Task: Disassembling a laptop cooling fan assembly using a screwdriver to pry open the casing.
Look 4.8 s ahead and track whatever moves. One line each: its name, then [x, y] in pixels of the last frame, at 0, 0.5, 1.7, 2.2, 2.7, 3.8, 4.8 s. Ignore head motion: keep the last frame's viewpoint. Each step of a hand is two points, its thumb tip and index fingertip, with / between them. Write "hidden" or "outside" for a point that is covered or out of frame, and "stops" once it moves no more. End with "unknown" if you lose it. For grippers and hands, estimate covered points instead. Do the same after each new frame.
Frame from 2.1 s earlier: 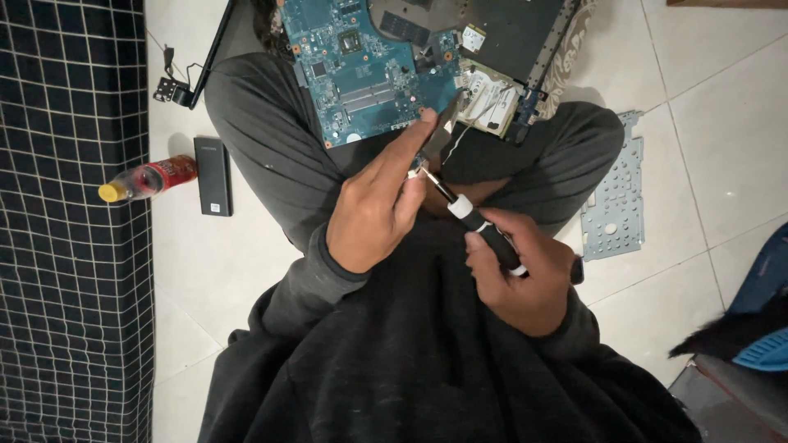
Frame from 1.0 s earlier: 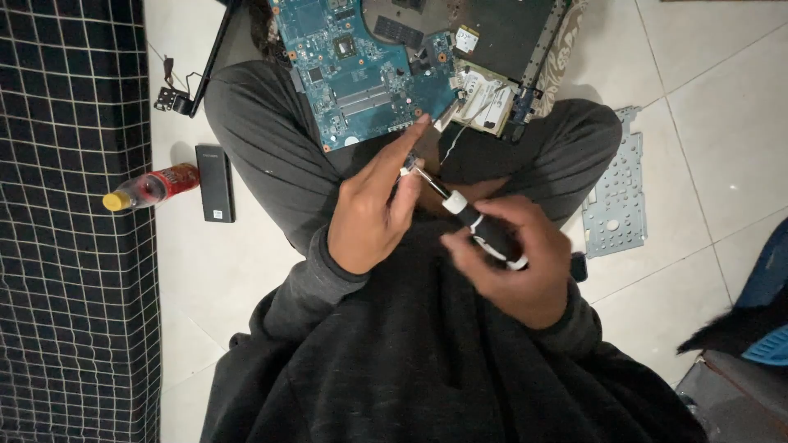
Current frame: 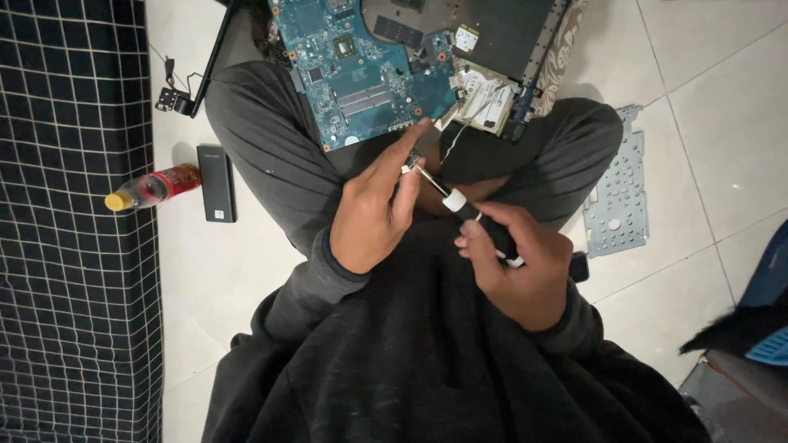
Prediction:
black and white screwdriver: [468, 213] [464, 211] [462, 208] [455, 201] [452, 204] [557, 102] [526, 88]
laptop cooling fan with heatsink: [425, 140] [423, 139] [427, 130] [416, 129] [415, 129] [398, 149] [398, 147]
left hand: [416, 168]/[422, 123] [414, 165]/[421, 121] [417, 161]/[424, 118] [408, 157]/[413, 112] [406, 160]/[411, 117] [361, 117]/[382, 144] [387, 146]/[391, 118]
right hand: [466, 223]/[474, 205] [472, 219]/[477, 204] [441, 220]/[469, 191] [444, 208]/[465, 184] [438, 212]/[458, 194] [552, 117]/[568, 99] [527, 94]/[536, 84]

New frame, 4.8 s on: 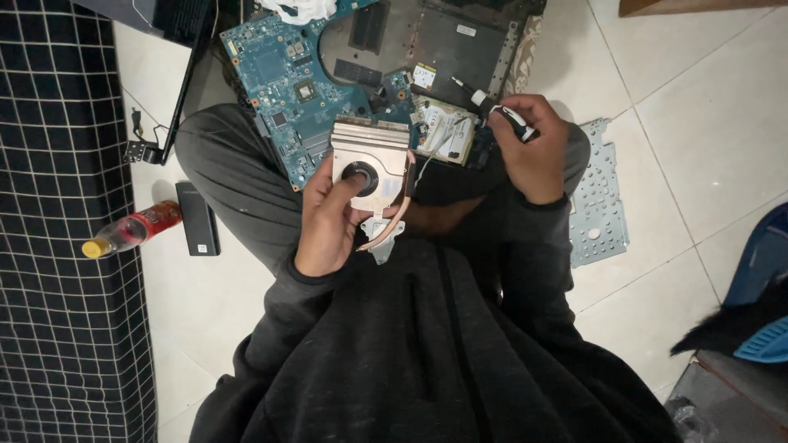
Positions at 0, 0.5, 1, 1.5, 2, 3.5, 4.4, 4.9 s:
black and white screwdriver: [494, 108] [490, 106] [507, 103] [514, 106] [519, 155] [482, 208] [467, 225] [465, 241]
laptop cooling fan with heatsink: [372, 175] [372, 173] [369, 170] [369, 170] [377, 182] [359, 195] [340, 216] [343, 230]
left hand: [361, 176]/[363, 148] [362, 176]/[363, 145] [363, 182]/[358, 147] [365, 179]/[361, 149] [385, 196]/[375, 170] [399, 207]/[388, 192] [393, 213]/[383, 207] [412, 231]/[394, 226]
right hand: [495, 114]/[503, 103] [492, 114]/[499, 103] [510, 112]/[520, 102] [516, 117]/[524, 105] [533, 161]/[530, 151] [496, 219]/[496, 198] [470, 239]/[480, 218] [471, 254]/[473, 231]

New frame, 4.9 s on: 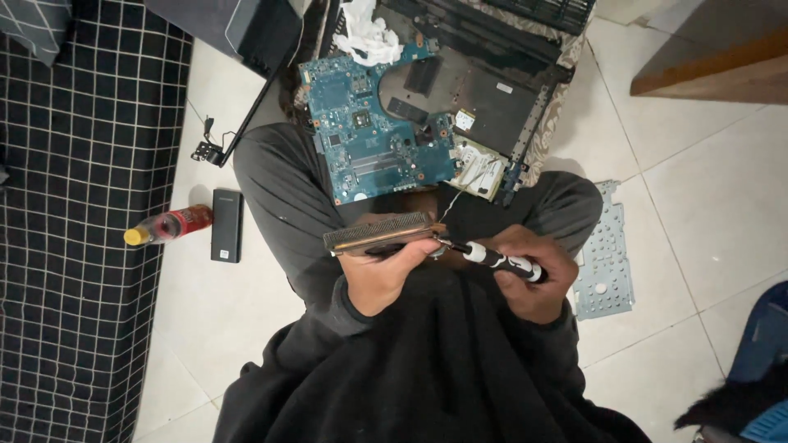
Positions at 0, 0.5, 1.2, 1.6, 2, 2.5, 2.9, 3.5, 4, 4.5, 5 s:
left hand: [446, 243]/[429, 237] [447, 249]/[431, 241] [444, 244]/[427, 241] [444, 241]/[428, 236] [439, 241]/[422, 229] [439, 240]/[422, 230] [442, 243]/[423, 229] [438, 244]/[420, 233] [440, 247]/[422, 237] [440, 246]/[416, 236] [434, 248]/[410, 238]
right hand: [496, 270]/[498, 250] [494, 273]/[502, 253] [494, 273]/[505, 257] [497, 275]/[507, 257] [490, 273]/[507, 258] [485, 271]/[503, 261] [484, 271]/[502, 261] [480, 268]/[501, 266] [479, 265]/[498, 265] [480, 268]/[498, 268] [493, 277]/[514, 270]

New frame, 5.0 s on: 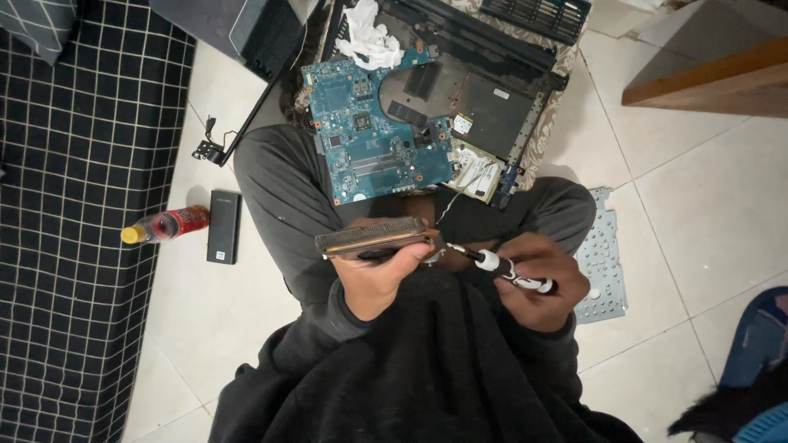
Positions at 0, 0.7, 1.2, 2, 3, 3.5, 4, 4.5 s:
black and white screwdriver: [502, 266] [504, 304] [502, 302] [483, 307] [489, 303] [484, 307] [482, 307] [475, 305]
laptop cooling fan with heatsink: [376, 241] [379, 266] [381, 276] [374, 294] [376, 287] [372, 285] [370, 285] [377, 285]
left hand: [437, 248]/[414, 237] [441, 272]/[417, 253] [435, 280]/[412, 260] [421, 289]/[393, 270] [427, 280]/[397, 263] [423, 281]/[393, 266] [422, 282]/[391, 266] [416, 275]/[390, 258]
right hand: [494, 278]/[515, 272] [504, 315]/[511, 295] [504, 316]/[507, 293] [486, 320]/[493, 300] [494, 316]/[503, 297] [482, 320]/[494, 301] [481, 319]/[496, 301] [468, 314]/[492, 296]

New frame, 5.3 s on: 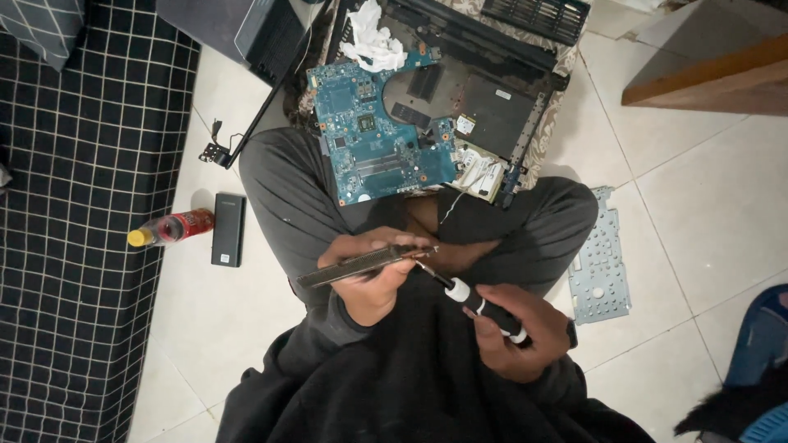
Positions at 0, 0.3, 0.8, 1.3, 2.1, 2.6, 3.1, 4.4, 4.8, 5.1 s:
black and white screwdriver: [474, 302] [474, 302] [475, 303] [463, 307] [460, 309] [460, 314] [462, 311] [469, 301] [471, 293] [472, 287]
laptop cooling fan with heatsink: [362, 265] [363, 266] [364, 266] [356, 273] [354, 282] [353, 288] [354, 291] [376, 282] [377, 281] [384, 265]
left hand: [410, 266]/[379, 248] [411, 271]/[380, 252] [412, 272]/[382, 252] [407, 278]/[375, 257] [406, 281]/[372, 263] [406, 282]/[371, 268] [405, 292]/[373, 269] [415, 275]/[392, 252] [419, 276]/[394, 253] [421, 261]/[396, 245]
right hand: [477, 313]/[489, 291] [475, 311]/[488, 291] [475, 312]/[489, 291] [458, 322]/[480, 297] [451, 318]/[480, 299] [454, 323]/[479, 304] [455, 322]/[478, 301] [456, 311]/[485, 289] [472, 304]/[478, 289] [466, 299]/[481, 282]

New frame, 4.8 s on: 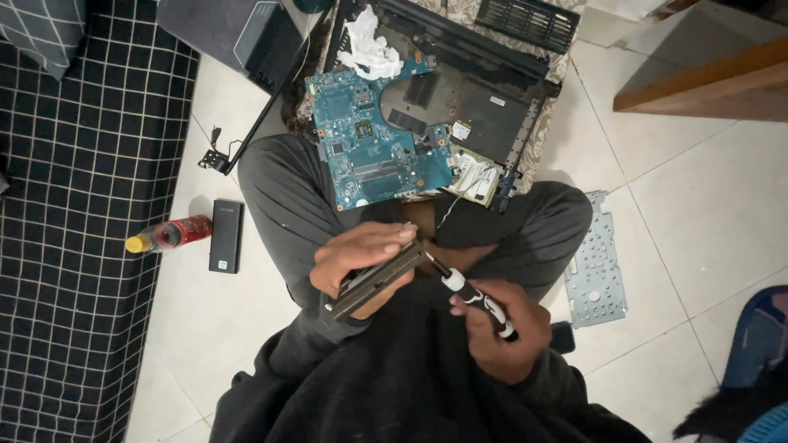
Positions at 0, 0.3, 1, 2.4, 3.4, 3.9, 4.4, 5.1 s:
black and white screwdriver: [468, 293] [469, 287] [460, 258] [489, 239] [483, 202] [483, 210] [505, 210] [495, 246]
laptop cooling fan with heatsink: [376, 279] [383, 265] [376, 225] [398, 190] [373, 175] [385, 185] [391, 193] [379, 212]
left hand: [417, 275]/[393, 252] [419, 261]/[395, 244] [404, 214]/[383, 224] [407, 225]/[396, 186] [404, 183]/[386, 159] [413, 195]/[403, 153] [420, 199]/[404, 159] [412, 209]/[390, 175]
right hand: [468, 304]/[474, 288] [463, 298]/[478, 282] [454, 267]/[464, 256] [491, 259]/[498, 227] [506, 233]/[497, 193] [504, 247]/[491, 205] [499, 253]/[508, 197] [500, 269]/[503, 234]

